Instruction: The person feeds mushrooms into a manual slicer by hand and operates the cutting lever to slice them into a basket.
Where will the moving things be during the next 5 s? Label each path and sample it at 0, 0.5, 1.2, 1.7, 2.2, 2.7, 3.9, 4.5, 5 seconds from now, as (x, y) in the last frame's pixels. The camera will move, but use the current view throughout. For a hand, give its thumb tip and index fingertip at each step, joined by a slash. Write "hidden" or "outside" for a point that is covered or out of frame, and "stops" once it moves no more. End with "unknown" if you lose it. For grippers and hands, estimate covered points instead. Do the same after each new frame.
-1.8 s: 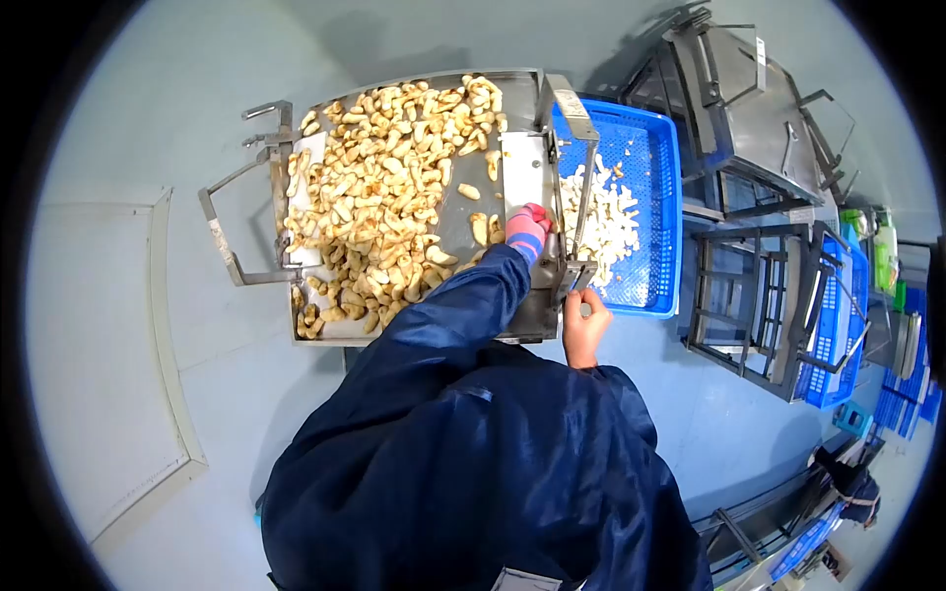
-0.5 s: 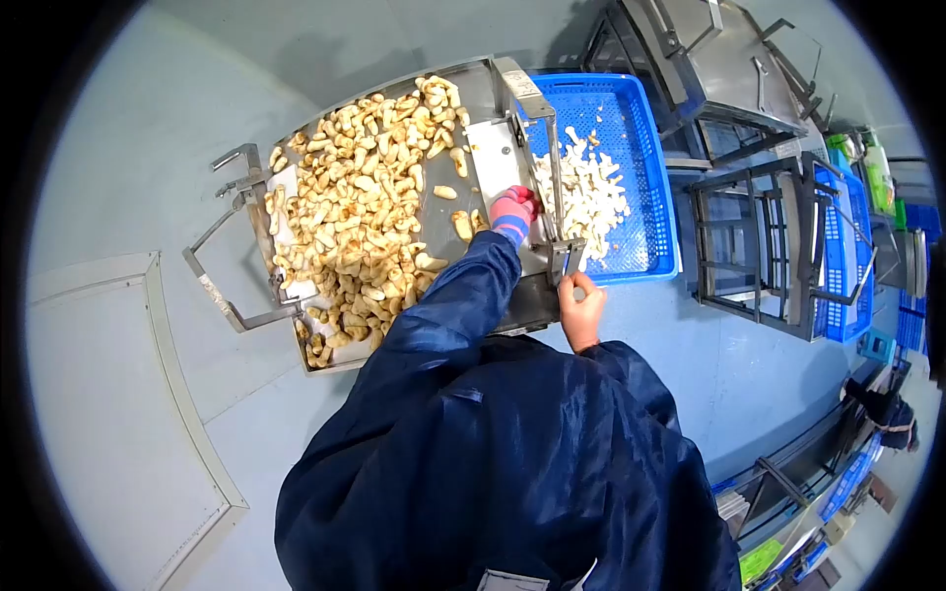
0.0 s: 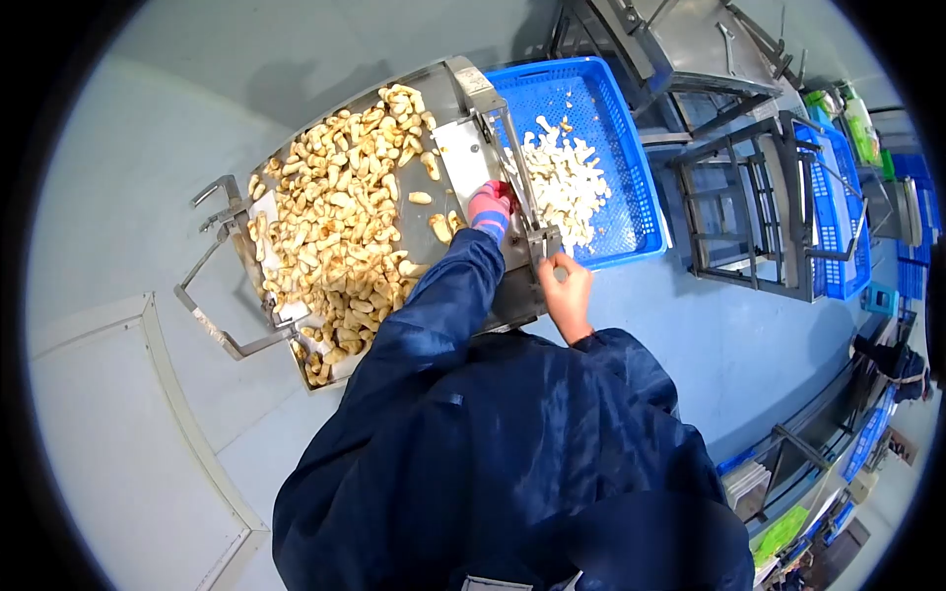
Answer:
metal slicer cutting lever: (519, 165) (530, 174) (541, 174) (540, 173) (535, 174) (520, 163) (519, 163) (516, 172) (525, 170)
pale mushroom: hidden hidden (425, 222) (473, 180) (489, 190) (505, 194) hidden hidden hidden
left hand: (504, 196)/(503, 187) (492, 178)/(490, 172) (436, 226)/(425, 209) (461, 177)/(457, 167) (492, 199)/(484, 181) (504, 205)/(494, 184) (505, 204)/(500, 184) (499, 203)/(497, 184) (509, 177)/(510, 164)
right hand: (545, 262)/(550, 272) (548, 278)/(548, 281) (552, 280)/(555, 286) (551, 281)/(552, 285) (550, 279)/(550, 281) (548, 255)/(552, 259) (543, 265)/(548, 274) (540, 277)/(541, 280) (548, 279)/(549, 280)

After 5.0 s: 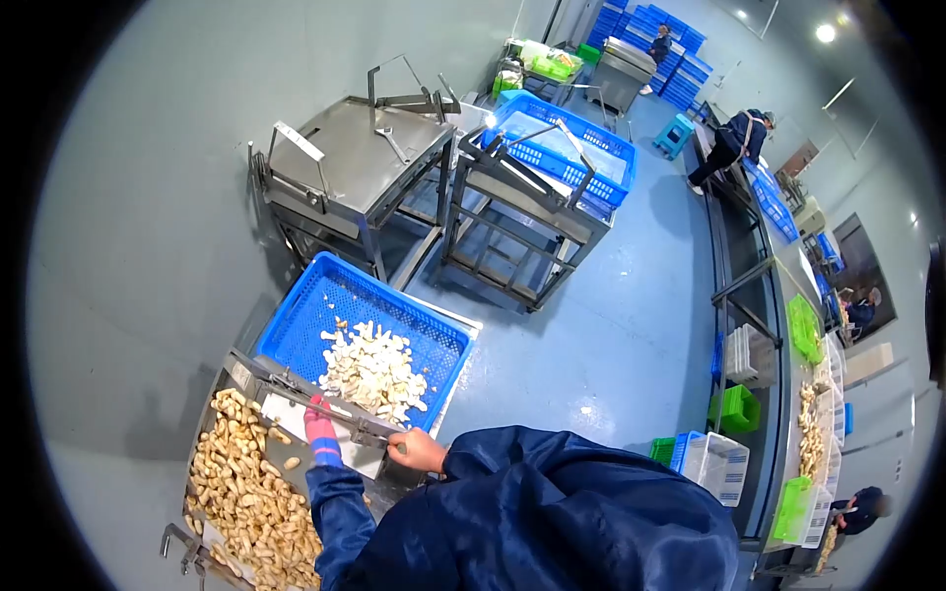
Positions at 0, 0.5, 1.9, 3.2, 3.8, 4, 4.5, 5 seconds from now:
left hand: (323, 405)/(317, 396) (380, 510)/(369, 494) (357, 519)/(344, 506) (244, 402)/(233, 396) (300, 459)/(291, 451) (325, 489)/(309, 473) (286, 541)/(263, 544) (304, 525)/(282, 523)

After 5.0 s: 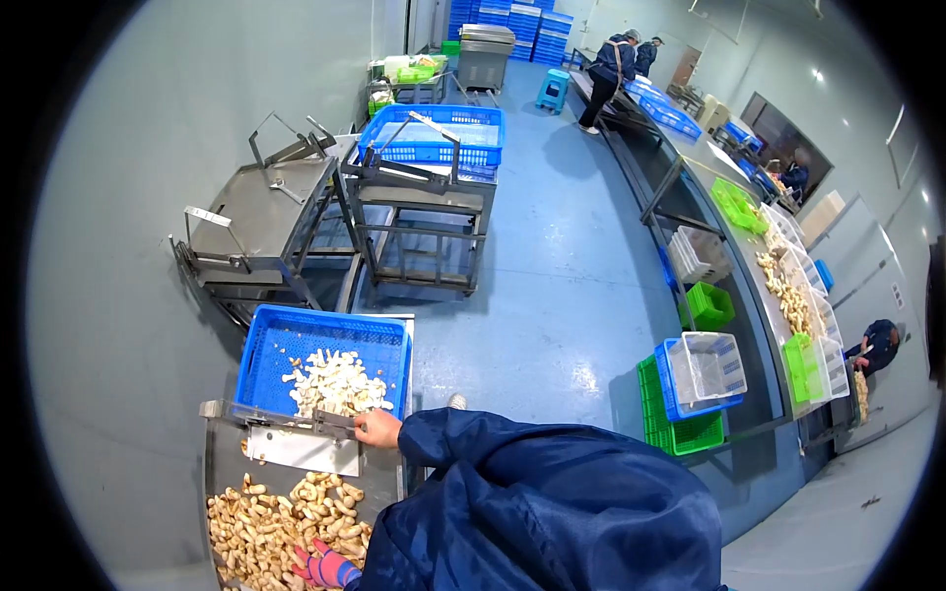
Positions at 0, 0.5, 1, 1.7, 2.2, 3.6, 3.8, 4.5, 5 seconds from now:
left hand: (314, 543)/(295, 549) (313, 538)/(293, 542) (316, 511)/(293, 510) stops
right hand: (357, 431)/(359, 430) (357, 431)/(359, 429) (358, 431)/(360, 431) (358, 432)/(360, 431) (358, 432)/(361, 431) (357, 432)/(358, 429) (351, 432)/(354, 427) (441, 469)/(446, 469) (452, 464)/(443, 449)

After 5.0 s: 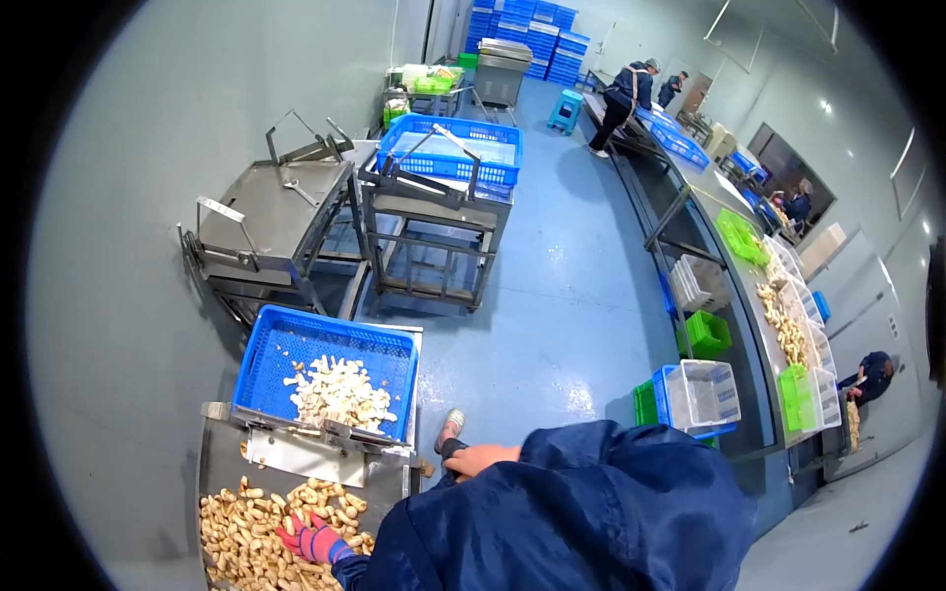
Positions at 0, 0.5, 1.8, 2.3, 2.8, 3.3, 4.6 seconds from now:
yellow rubber gloves: hidden hidden (531, 389) (519, 392) (523, 403) (509, 468) hidden
right hand: (464, 481)/(455, 466) (483, 481)/(484, 469) (530, 368)/(515, 365) (523, 367)/(498, 363) (516, 380)/(495, 384) (487, 466)/(488, 464) (460, 471)/(463, 471)

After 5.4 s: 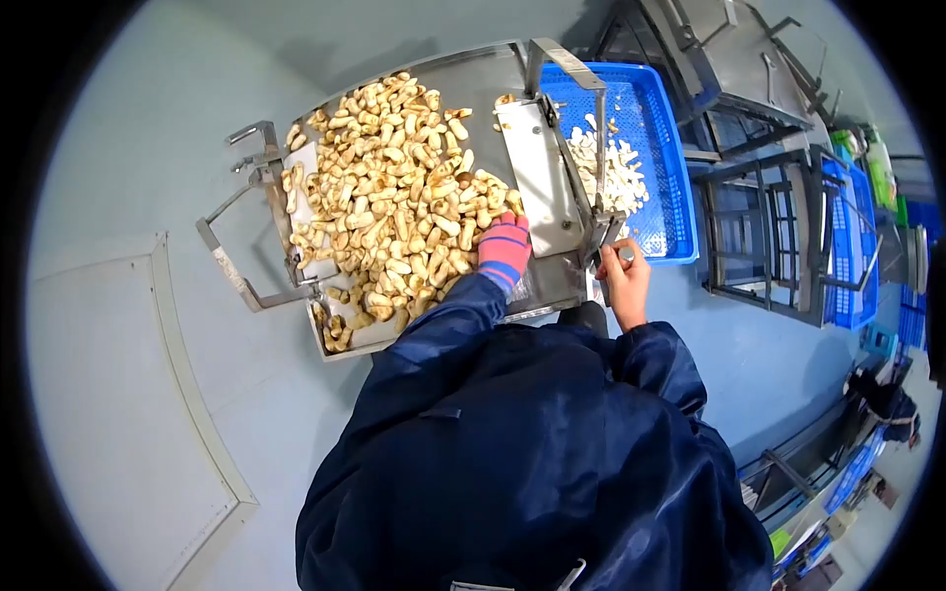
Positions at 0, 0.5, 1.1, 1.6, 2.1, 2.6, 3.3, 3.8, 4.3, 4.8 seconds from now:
pale mushroom: (514, 201) (554, 174) (566, 186) (568, 187) (571, 185) hidden hidden hidden hidden hidden
pale mushroom: hidden hidden hidden hidden hidden hidden hidden (524, 197) (552, 172) (564, 184)
left hand: (527, 241)/(523, 222) (553, 193)/(551, 181) (565, 198)/(558, 178) (563, 198)/(562, 178) (565, 197)/(564, 177) (552, 193)/(552, 177) (511, 181)/(520, 171) (515, 219)/(529, 207) (551, 173)/(551, 180) (561, 194)/(556, 176)
right hand: (604, 250)/(606, 253) (604, 244)/(610, 247) (609, 251)/(605, 262) (602, 262)/(600, 271) (606, 250)/(609, 262) (598, 263)/(600, 270) (600, 256)/(601, 265) stops

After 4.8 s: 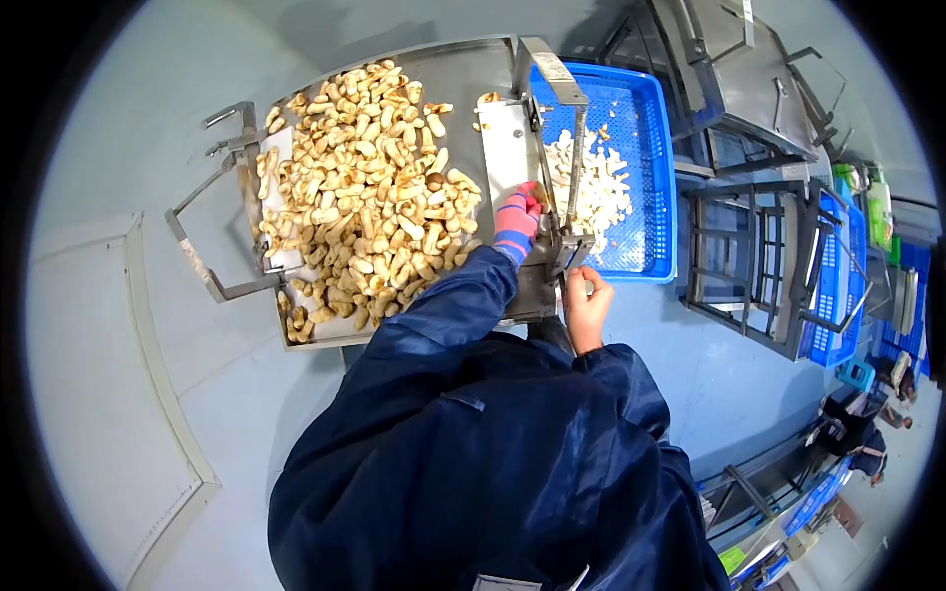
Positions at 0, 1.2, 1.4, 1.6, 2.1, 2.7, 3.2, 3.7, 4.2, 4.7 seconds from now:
metal slicer cutting lever: (576, 167) (578, 167) (576, 168) (551, 161) (562, 164) (570, 167) (569, 169) (572, 167) (561, 161) (564, 163)
pale mushroom: hidden hidden hidden hidden hidden (446, 158) (462, 178) (533, 174) (535, 186) (537, 192)
left hand: (535, 204)/(532, 184) (537, 205)/(538, 184) (532, 204)/(534, 188) (536, 193)/(532, 186) (551, 176)/(553, 165) (455, 176)/(452, 163) (464, 198)/(464, 186) (530, 174)/(525, 170) (535, 202)/(529, 175) (538, 204)/(533, 177)

